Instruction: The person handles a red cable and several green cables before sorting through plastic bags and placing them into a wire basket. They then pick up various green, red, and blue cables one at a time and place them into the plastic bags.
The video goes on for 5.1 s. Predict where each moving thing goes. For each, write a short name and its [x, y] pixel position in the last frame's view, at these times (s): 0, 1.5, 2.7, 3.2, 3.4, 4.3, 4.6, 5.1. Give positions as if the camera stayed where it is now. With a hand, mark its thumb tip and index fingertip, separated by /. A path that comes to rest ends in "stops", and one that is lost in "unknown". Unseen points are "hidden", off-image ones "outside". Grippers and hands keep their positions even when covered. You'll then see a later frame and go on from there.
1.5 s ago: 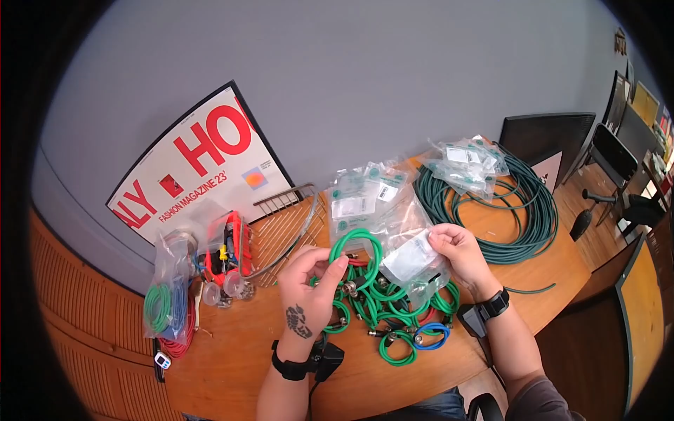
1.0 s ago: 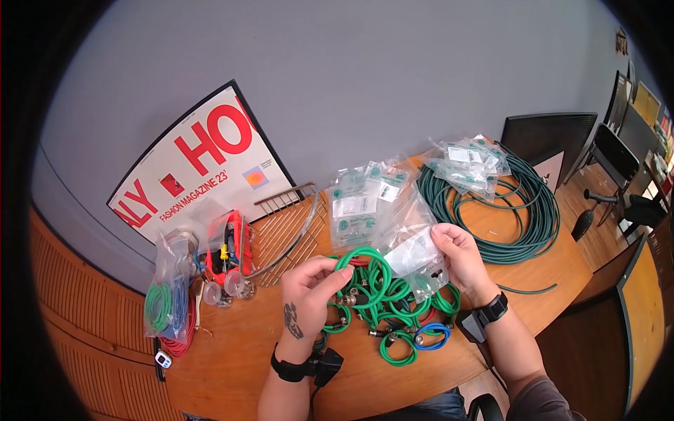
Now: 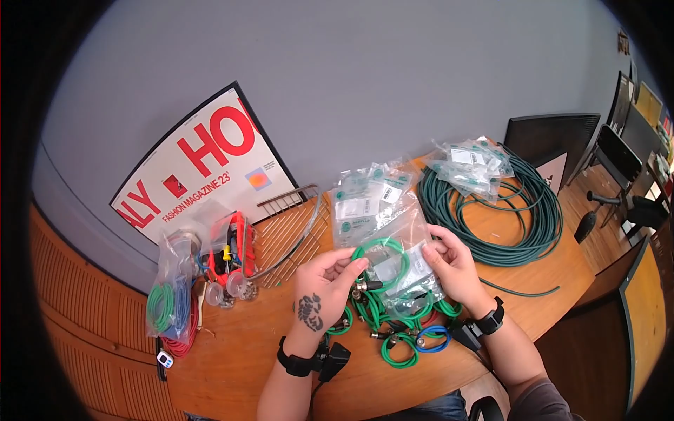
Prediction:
coiled green cable: [379, 265] [301, 213] [282, 224] stops
clear plastic bag with label: [402, 267] [297, 224] [278, 226] stops
coiled green cable: hidden hidden hidden hidden hidden [322, 330] [323, 359] [303, 339]
clear plastic bag with label: hidden hidden hidden [351, 195] [383, 184] [427, 322] [390, 332] [342, 328]
left hand: [362, 262]/[360, 253] [283, 221]/[276, 215] [276, 247]/[276, 240] [286, 330]/[287, 327] [303, 327]/[305, 324] [305, 331]/[299, 318] [304, 356]/[306, 343] [293, 350]/[290, 339]
right hand: [423, 250]/[420, 228] [428, 252]/[428, 222] [421, 221]/[415, 213] [360, 192]/[368, 185] [394, 174]/[396, 157] [451, 327]/[458, 311] [413, 340]/[417, 324] [365, 346]/[367, 323]

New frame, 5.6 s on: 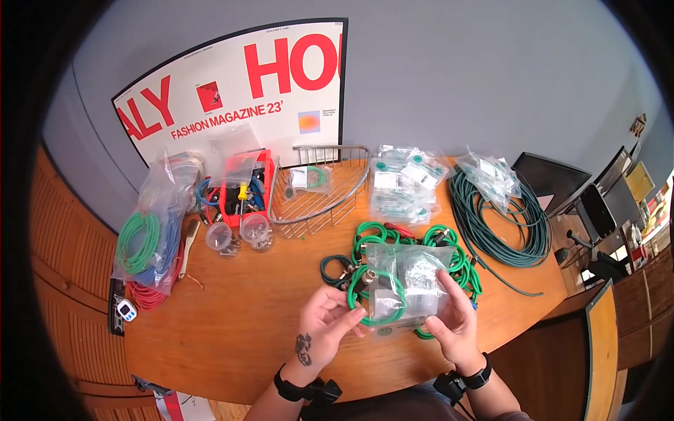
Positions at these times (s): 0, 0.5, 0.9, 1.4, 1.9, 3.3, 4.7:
coiled green cable: [376, 296] [380, 296] [384, 306] [379, 295] [392, 306] [337, 179] hidden
clear plastic bag with label: [408, 286] [398, 289] [388, 305] [387, 296] [379, 301] [337, 176] [345, 177]
clear plastic bag with label: hidden hidden hidden hidden hidden [420, 174] [457, 165]
left hand: [361, 311]/[352, 303] [369, 316]/[359, 304] [366, 311]/[361, 295] [363, 304]/[349, 294] [373, 322]/[368, 314] [333, 173]/[328, 166] [443, 184]/[438, 177]
right hand: [423, 322]/[437, 273] [406, 323]/[428, 273] [398, 326]/[413, 282] [394, 330]/[414, 282] [389, 336]/[407, 275] [514, 291]/[525, 271] [500, 276]/[507, 250]

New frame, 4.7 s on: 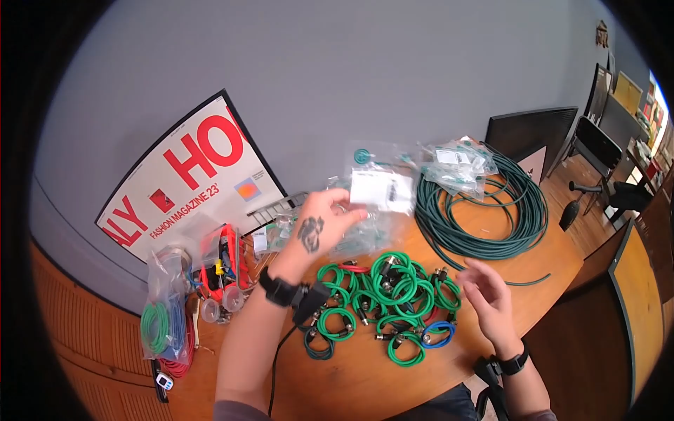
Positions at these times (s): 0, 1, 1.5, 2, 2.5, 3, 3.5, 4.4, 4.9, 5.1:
coiled green cable: [394, 277] [387, 302] [361, 334] [344, 345] [340, 342] [350, 340] [359, 342] [373, 351] [368, 368] [366, 376]
clear plastic bag with label: [379, 185] [448, 296] [423, 307] [412, 301] [398, 308] [391, 320] [392, 332] [393, 344] [376, 353] [373, 359]
left hand: [363, 216]/[357, 209] [375, 299]/[368, 281] [347, 342]/[337, 327] [335, 352]/[325, 340] [325, 346]/[319, 334] [337, 350]/[327, 338] [345, 350]/[335, 347] [348, 366]/[346, 359] [350, 366]/[347, 353] [353, 359]/[349, 353]
right hand: [462, 292]/[468, 258] [461, 307]/[468, 277] [433, 316]/[438, 288] [415, 324]/[430, 287] [402, 334]/[416, 293] [417, 318]/[407, 310] [414, 327]/[410, 321] [409, 322]/[395, 320] [385, 341]/[376, 332] [380, 347]/[373, 339]

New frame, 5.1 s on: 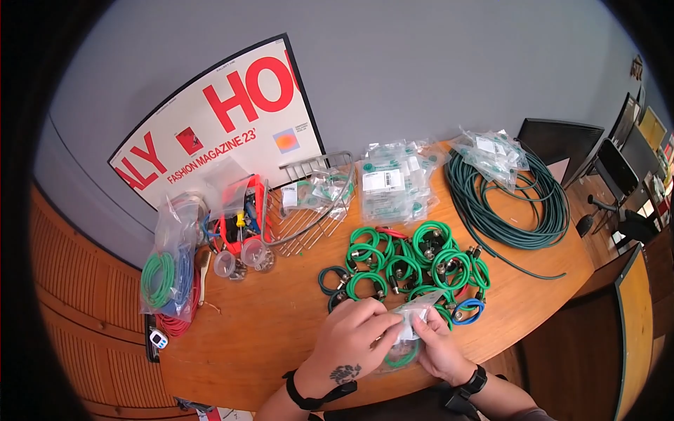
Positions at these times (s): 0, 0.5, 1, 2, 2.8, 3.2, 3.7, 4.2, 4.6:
coiled green cable: [400, 345] [405, 343] [389, 340] [375, 338] [302, 197] [323, 197] [328, 207] [328, 207] hidden
clear plastic bag with label: [410, 327] [406, 322] [398, 321] [392, 314] [301, 187] [323, 187] [323, 199] stops
left hand: [397, 324]/[394, 316] [386, 279]/[389, 278] [382, 329]/[381, 322] [376, 338]/[366, 320] [288, 189]/[278, 193] [312, 192]/[301, 198] [319, 187]/[312, 178] [341, 266]/[343, 262] [282, 307]/[284, 305]
right hand: [417, 316]/[409, 307] [407, 339]/[392, 321] [391, 337]/[383, 321] [389, 333]/[376, 318] [466, 335]/[454, 316] [467, 334]/[454, 317] [483, 321]/[471, 310] [411, 178]/[412, 172] [396, 172]/[399, 147]

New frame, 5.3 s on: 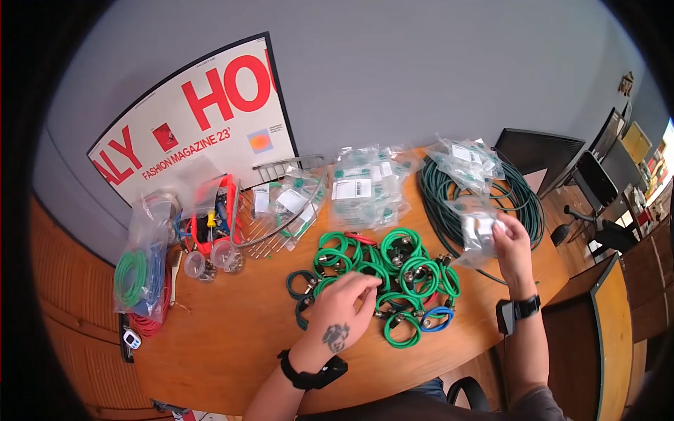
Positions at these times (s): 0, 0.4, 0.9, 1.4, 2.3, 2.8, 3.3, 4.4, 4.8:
coiled green cable: [401, 248] [402, 248] [400, 308] [364, 340] [345, 340] [345, 338] [334, 332] [342, 337] [341, 334]
clear plastic bag with label: [475, 227] [470, 288] [443, 313] [406, 312] [385, 297] [372, 306] [362, 306] [362, 308] [349, 312]
left hand: [374, 292]/[376, 282] [386, 243]/[382, 231] [370, 311]/[369, 295] [344, 352]/[345, 337] [327, 343]/[329, 331] [323, 335]/[324, 324] [310, 325]/[310, 312] [318, 326]/[321, 317] [315, 322]/[316, 310]
right hand: [496, 226]/[497, 215] [489, 283]/[486, 272] [466, 300]/[455, 287] [429, 312]/[416, 298] [399, 324]/[417, 281] [391, 335]/[403, 290] [384, 341]/[395, 290] [377, 347]/[391, 287] [372, 354]/[383, 293]

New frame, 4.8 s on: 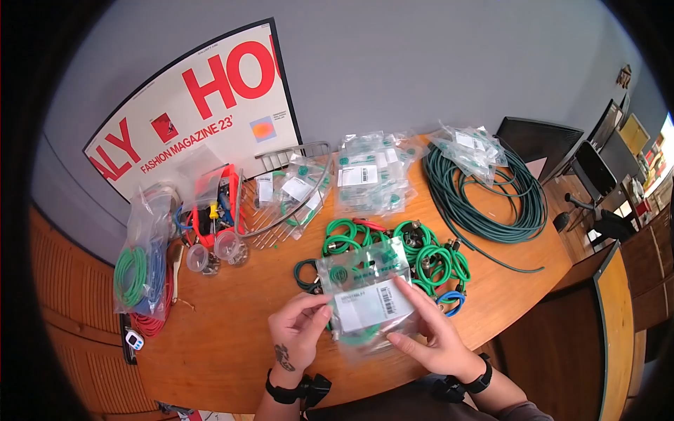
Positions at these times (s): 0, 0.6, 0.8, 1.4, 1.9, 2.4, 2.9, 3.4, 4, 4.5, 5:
coiled green cable: [356, 322] [373, 321] [376, 322] [348, 346] [257, 203] [274, 225] stops
clear plastic bag with label: [366, 298] [360, 301] [365, 312] [352, 343] [255, 200] [274, 221] stops
coiled green cable: hidden hidden hidden [343, 251] [343, 251] [343, 251] [343, 251] [343, 251] [345, 242] [370, 297] [364, 296]
clear plastic bag with label: [358, 176] [358, 176] [358, 176] [358, 176] [358, 176] [358, 176] [358, 176] [378, 160] [444, 262] [426, 278] [409, 292]
left hand: [330, 311]/[331, 299] [333, 313]/[336, 303] [336, 337]/[344, 325] [338, 353]/[352, 308] [237, 196]/[236, 185] [265, 209]/[271, 204] [333, 254]/[335, 248] [318, 297]/[321, 290] [335, 246]/[332, 235] [353, 300]/[348, 287] [345, 302]/[338, 290]
right hand: [392, 340]/[401, 277] [373, 343]/[371, 287] [396, 336]/[367, 297] [366, 339]/[339, 339] [382, 341]/[355, 339] [418, 345]/[390, 340] [404, 177]/[396, 170] [388, 160]/[385, 141] [472, 254]/[469, 228] [447, 273]/[445, 249] [430, 283]/[424, 260]

